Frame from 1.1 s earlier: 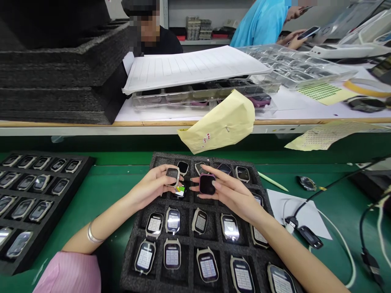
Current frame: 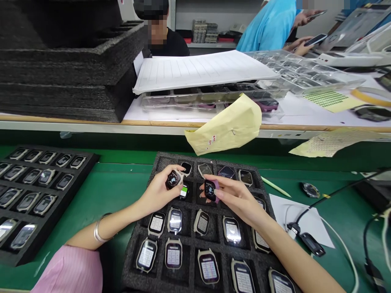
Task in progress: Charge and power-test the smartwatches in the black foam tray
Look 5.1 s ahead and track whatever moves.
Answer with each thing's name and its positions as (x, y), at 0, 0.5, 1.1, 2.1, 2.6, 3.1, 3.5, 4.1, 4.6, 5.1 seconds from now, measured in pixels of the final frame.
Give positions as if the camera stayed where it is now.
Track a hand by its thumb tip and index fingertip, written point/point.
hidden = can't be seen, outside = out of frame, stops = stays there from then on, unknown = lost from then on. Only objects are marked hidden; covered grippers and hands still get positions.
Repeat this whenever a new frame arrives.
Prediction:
purple smartwatch: (211, 190) (213, 192) (217, 196) (211, 190) (212, 188) (212, 190) (209, 188) (210, 191) (211, 194) (210, 195)
right hand: (213, 190)/(204, 175) (216, 192)/(205, 177) (220, 196)/(208, 180) (216, 186)/(205, 171) (215, 184)/(205, 169) (214, 186)/(204, 169) (214, 186)/(205, 167) (213, 191)/(205, 177) (213, 193)/(205, 179) (213, 195)/(204, 181)

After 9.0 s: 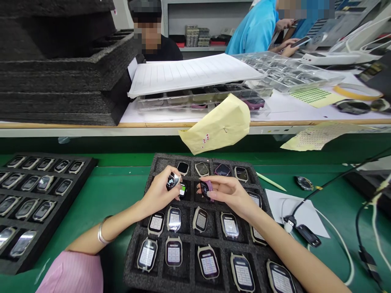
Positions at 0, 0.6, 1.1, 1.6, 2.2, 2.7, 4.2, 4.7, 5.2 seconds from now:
left hand: (182, 185)/(181, 179) (179, 186)/(179, 176) (179, 185)/(179, 177) (178, 185)/(177, 178) (180, 183)/(184, 167) (179, 189)/(184, 169) (183, 184)/(179, 176) (185, 183)/(180, 177) (187, 183)/(183, 176)
right hand: (207, 194)/(201, 179) (207, 191)/(202, 178) (207, 190)/(201, 177) (212, 193)/(206, 179) (210, 180)/(201, 171) (211, 186)/(202, 169) (208, 187)/(201, 175) (207, 193)/(201, 178) (208, 192)/(202, 178)

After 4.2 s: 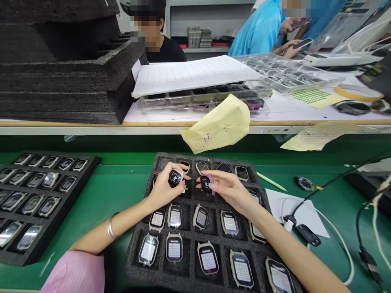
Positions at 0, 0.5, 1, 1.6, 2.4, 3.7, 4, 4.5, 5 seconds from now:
left hand: (184, 182)/(180, 174) (186, 181)/(181, 175) (188, 181)/(184, 174) (188, 185)/(184, 178) (191, 184)/(189, 168) (184, 187)/(185, 179) stops
right hand: (209, 184)/(202, 172) (207, 190)/(201, 176) (208, 189)/(202, 176) (209, 187)/(204, 175) (212, 174)/(202, 166) (211, 190)/(205, 177) (209, 192)/(204, 179) (210, 194)/(206, 180) (209, 190)/(205, 178)

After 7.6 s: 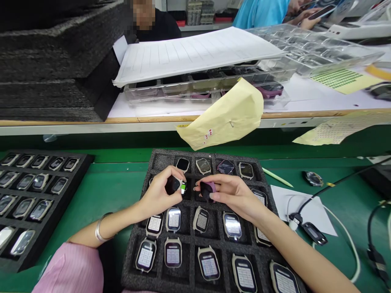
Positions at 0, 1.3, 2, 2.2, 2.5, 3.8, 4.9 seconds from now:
left hand: (178, 189)/(181, 181) (177, 188)/(180, 180) (178, 188)/(179, 181) (178, 188)/(179, 181) (178, 190)/(179, 182) (181, 187)/(189, 173) (184, 181)/(188, 170)
right hand: (210, 194)/(202, 178) (212, 199)/(204, 179) (212, 198)/(204, 179) (212, 198)/(204, 180) (213, 200)/(204, 180) (213, 183)/(202, 167) (205, 196)/(198, 178)

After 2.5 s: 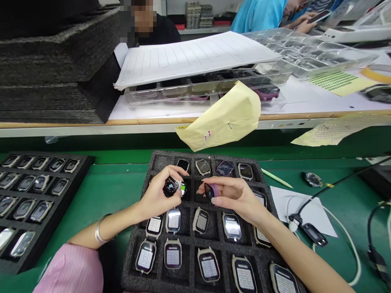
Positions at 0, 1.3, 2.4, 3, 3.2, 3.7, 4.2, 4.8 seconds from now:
silver smartwatch: (170, 187) (179, 183) (176, 182) (165, 155) (165, 162) (161, 164) stops
silver smartwatch: (183, 165) (183, 165) (183, 165) (183, 165) (183, 165) (186, 167) (191, 168) (187, 178)
silver smartwatch: (203, 167) (203, 167) (203, 167) (203, 167) (203, 167) (206, 170) (217, 166) (221, 182)
left hand: (178, 191)/(179, 183) (181, 188)/(189, 174) (183, 182)/(188, 171) (172, 163)/(174, 146) (169, 168)/(173, 154) (189, 165)/(188, 167) (197, 162)/(199, 161) (197, 182)/(202, 167)
right hand: (212, 200)/(204, 181) (212, 184)/(201, 168) (204, 197)/(198, 179) (207, 175)/(202, 167) (205, 166)/(204, 162) (201, 169)/(204, 170) (224, 162)/(213, 154) (226, 177)/(213, 165)

